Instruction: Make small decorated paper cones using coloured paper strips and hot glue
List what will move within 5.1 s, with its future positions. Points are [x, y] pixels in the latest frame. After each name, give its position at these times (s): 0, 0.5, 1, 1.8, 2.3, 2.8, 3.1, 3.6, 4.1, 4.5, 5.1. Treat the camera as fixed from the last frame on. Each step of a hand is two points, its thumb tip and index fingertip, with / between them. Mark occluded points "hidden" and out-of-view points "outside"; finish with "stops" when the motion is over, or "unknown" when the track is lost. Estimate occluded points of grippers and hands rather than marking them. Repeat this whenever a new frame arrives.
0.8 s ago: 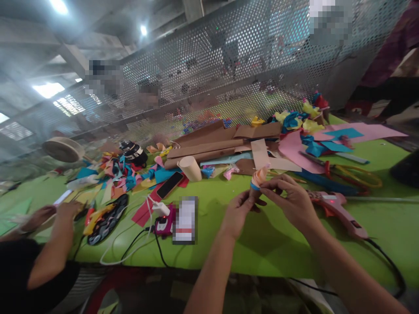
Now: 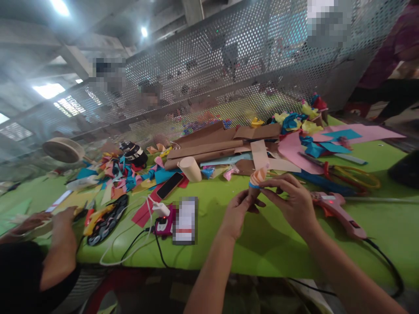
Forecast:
right hand: [264, 188]/[258, 186] [262, 191]/[252, 186] [264, 188]/[257, 184] [265, 188]/[258, 187] [264, 188]/[261, 190] [268, 187]/[264, 184] [266, 188]/[261, 187] [263, 188]/[261, 187] [260, 189]/[265, 191] [261, 188]/[267, 191] [262, 188]/[269, 192]

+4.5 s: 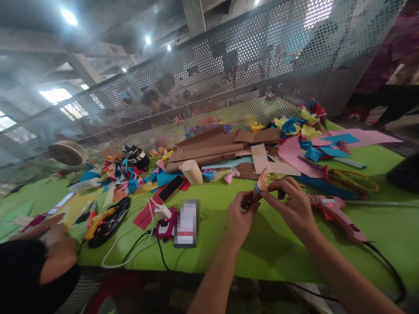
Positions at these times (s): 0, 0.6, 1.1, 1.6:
brown paper cone with blue band and orange swirl top: [259, 189] [261, 189] [246, 185] [250, 189]
left hand: [258, 203]/[256, 196] [258, 201]/[258, 195] [250, 196]/[247, 192] [259, 201]/[256, 198]
right hand: [262, 191]/[267, 194] [262, 191]/[270, 195] [262, 190]/[261, 188] [256, 196]/[254, 189]

